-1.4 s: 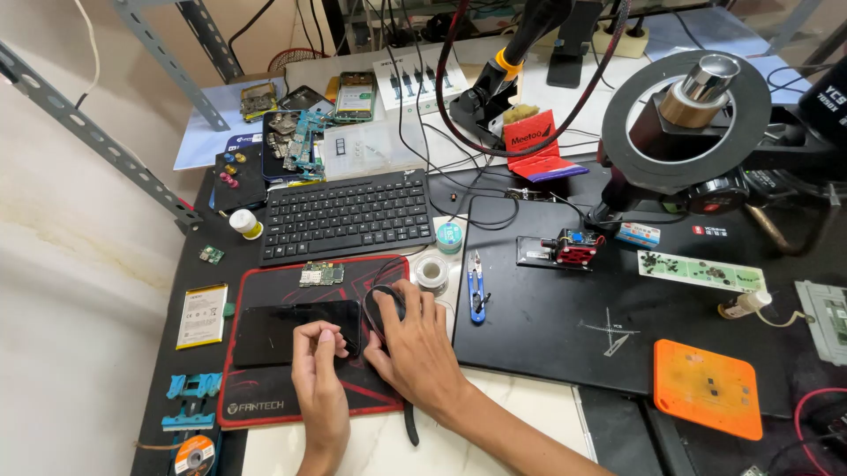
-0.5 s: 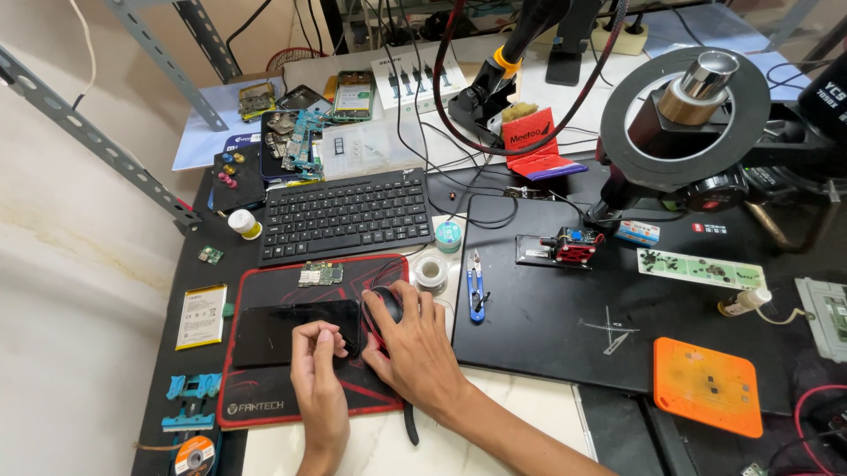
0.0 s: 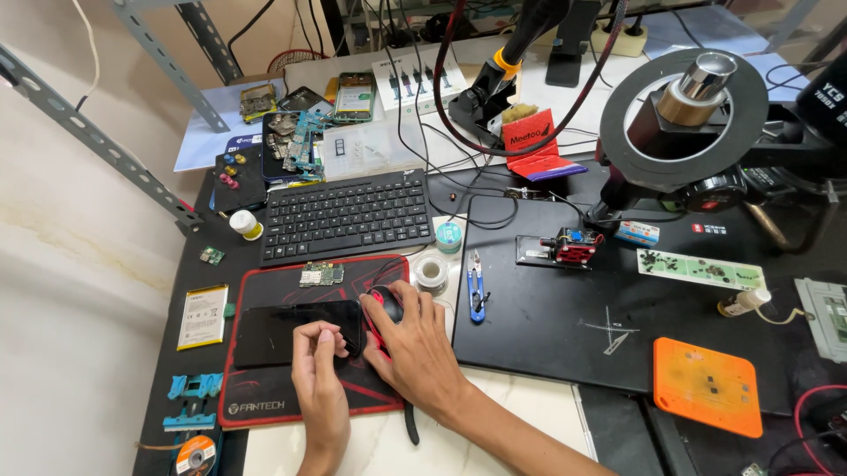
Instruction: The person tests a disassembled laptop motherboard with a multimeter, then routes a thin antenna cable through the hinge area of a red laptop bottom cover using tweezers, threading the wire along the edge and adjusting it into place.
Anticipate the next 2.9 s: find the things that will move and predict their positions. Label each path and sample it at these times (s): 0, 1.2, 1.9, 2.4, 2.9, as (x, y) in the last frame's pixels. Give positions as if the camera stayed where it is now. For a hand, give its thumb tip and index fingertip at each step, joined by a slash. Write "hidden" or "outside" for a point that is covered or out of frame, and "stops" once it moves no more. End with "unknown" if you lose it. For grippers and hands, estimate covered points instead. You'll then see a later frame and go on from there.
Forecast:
left hand: (325, 333)/(338, 335) (323, 335)/(337, 338) (322, 337)/(336, 340) (331, 338)/(340, 338) (457, 361)/(462, 357)
right hand: (371, 342)/(368, 298) (370, 345)/(366, 302) (369, 345)/(366, 300) (390, 347)/(393, 303) (743, 414)/(732, 380)

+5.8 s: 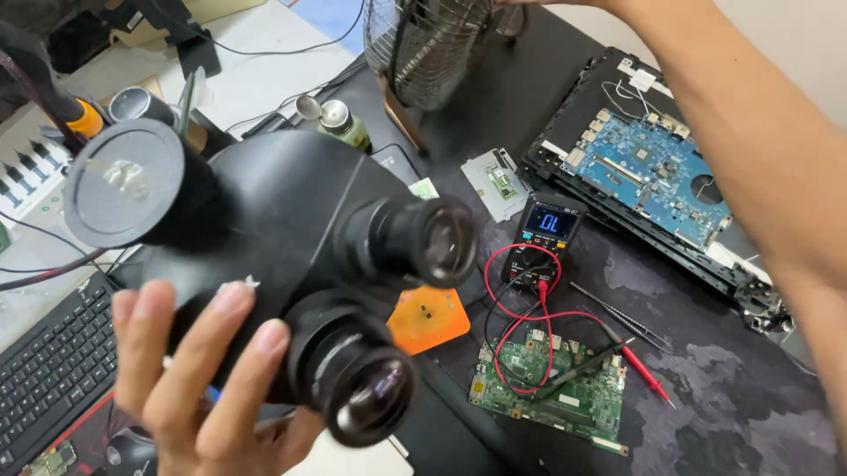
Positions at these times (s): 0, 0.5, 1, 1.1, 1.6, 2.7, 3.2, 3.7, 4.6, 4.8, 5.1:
black stereo microscope: (258, 245) (239, 285) (220, 324) stops
black digital multimeter: (540, 243) (540, 243) (540, 243) (540, 243) (540, 243) (574, 208) (580, 202) (570, 201) (595, 196) (570, 190) (562, 185)
red multimeter probe: (643, 370) (643, 370) (643, 370) (643, 370) (685, 310) (775, 336) (761, 337) (740, 334) (740, 316) (754, 314) (774, 378)
black multimeter probe: (586, 366) (586, 366) (586, 366) (586, 366) (633, 305) (761, 321) (722, 336) (713, 338) (724, 330) (734, 321) (805, 327)

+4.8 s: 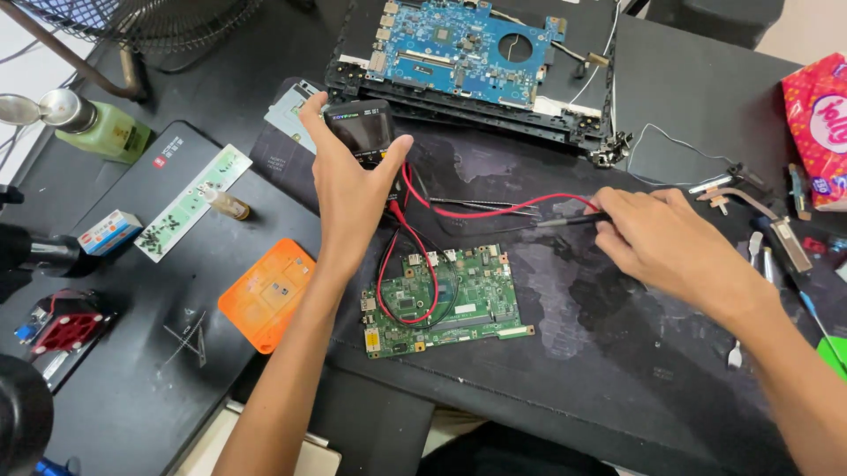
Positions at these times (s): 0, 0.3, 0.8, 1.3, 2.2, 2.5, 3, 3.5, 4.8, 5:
black digital multimeter: (365, 145) (347, 142) (260, 218) outside outside outside outside outside hidden hidden
red multimeter probe: (598, 209) (630, 260) (633, 265) (531, 373) outside outside outside outside hidden hidden
black multimeter probe: (580, 221) (634, 205) (628, 253) (527, 359) outside outside outside outside hidden hidden
green laptop motherboard: (442, 301) (442, 301) (442, 301) (442, 301) (442, 301) (442, 301) (442, 301) (442, 301) (374, 318) (388, 307)
left hand: (406, 138)/(330, 94) (387, 128)/(326, 100) (343, 177)/(223, 142) outside outside (173, 464)/(119, 468) outside outside (299, 391)/(304, 375) (355, 309)/(355, 290)
right hand: (600, 235)/(610, 220) (657, 234)/(657, 208) (613, 268)/(621, 228) (550, 239)/(539, 223) outside outside outside outside (406, 343)/(376, 269) (412, 340)/(379, 268)

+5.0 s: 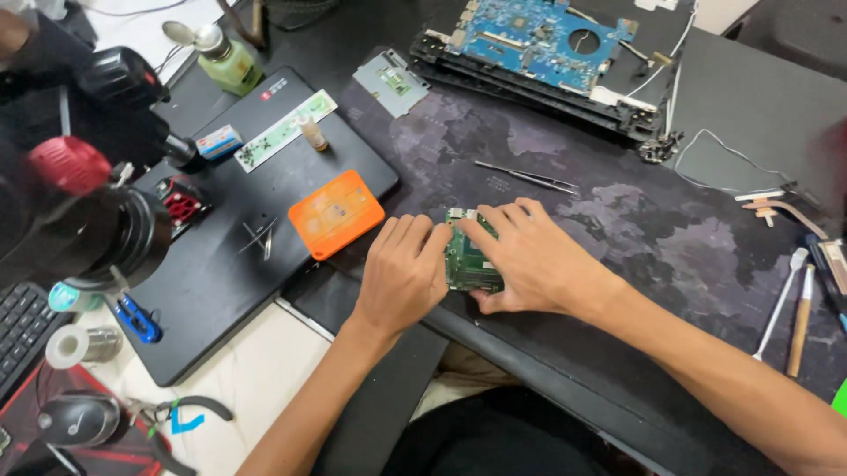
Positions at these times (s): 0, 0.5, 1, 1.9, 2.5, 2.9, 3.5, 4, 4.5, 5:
green laptop motherboard: (479, 251) (467, 207) (432, 144) (409, 99) stops
metal tweezers: (527, 177) (527, 177) (527, 177) (527, 177) (470, 78) (438, 88) (421, 89) stops
double-ended metal spudger: (778, 304) (778, 304) (778, 304) (778, 304) (778, 304) (778, 304) (778, 304) (765, 294) outside (824, 335)
left hand: (436, 252)/(444, 232) (443, 285)/(448, 261) (441, 264)/(447, 253) (426, 249)/(439, 240) (446, 226)/(456, 219) (458, 249)/(467, 234) (456, 230)/(472, 225) (673, 287)/(704, 282) (742, 311)/(771, 303) outside
right hand: (478, 298)/(466, 220) (477, 254)/(495, 185) (427, 183)/(467, 142) (556, 192)/(571, 164) (486, 124)/(494, 118) (456, 118)/(460, 106) (564, 171)/(584, 143) (756, 332)/(794, 313) outside outside

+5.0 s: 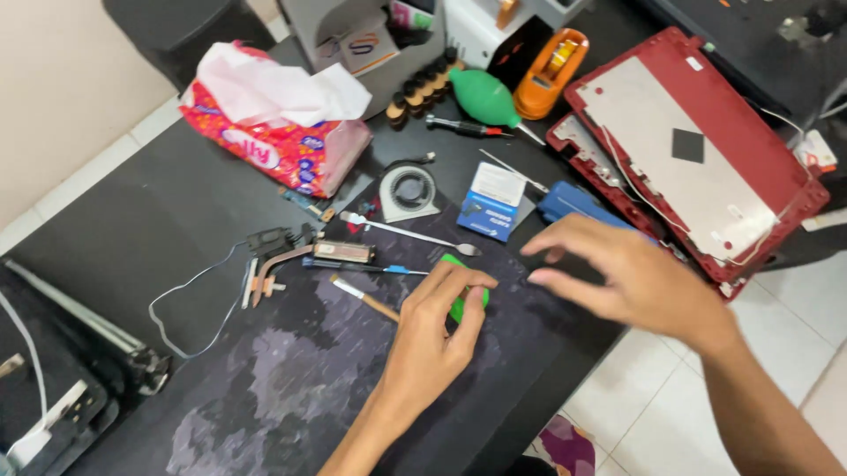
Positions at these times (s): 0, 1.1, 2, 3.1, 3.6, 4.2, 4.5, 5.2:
metal tweezers: outside outside outside outside outside (155, 384) (219, 398) (257, 422)
red laptop cover: (695, 148) (721, 159) (333, 438) outside outside outside outside outside
thin white antenna cable: (629, 178) (647, 192) outside outside outside outside outside outside
left hand: (480, 292)/(488, 283) (716, 214)/(666, 192) (227, 464)/(241, 425) outside outside outside outside outside
right hand: (540, 279)/(535, 246) (775, 127)/(787, 138) (500, 458)/(472, 427) outside outside (123, 442)/(116, 425) (186, 444)/(185, 428) (230, 452)/(225, 437)

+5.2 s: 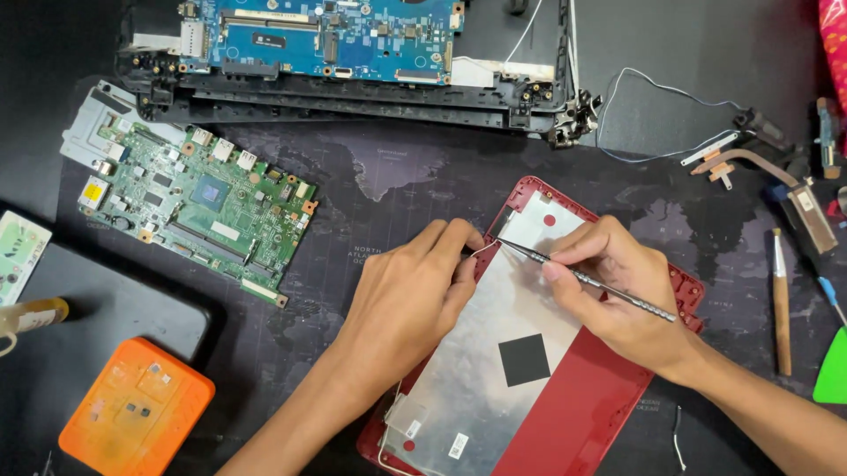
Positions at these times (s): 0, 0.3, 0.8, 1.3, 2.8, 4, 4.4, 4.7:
metal tweezers: (586, 279) (586, 278) (590, 279) (586, 285) (576, 266) (574, 294) (568, 298) (575, 300)
right hand: (551, 277)/(564, 263) (550, 279)/(564, 264) (553, 277)/(569, 263) (546, 285)/(563, 274) (550, 247)/(561, 209) (529, 283)/(535, 264) stops

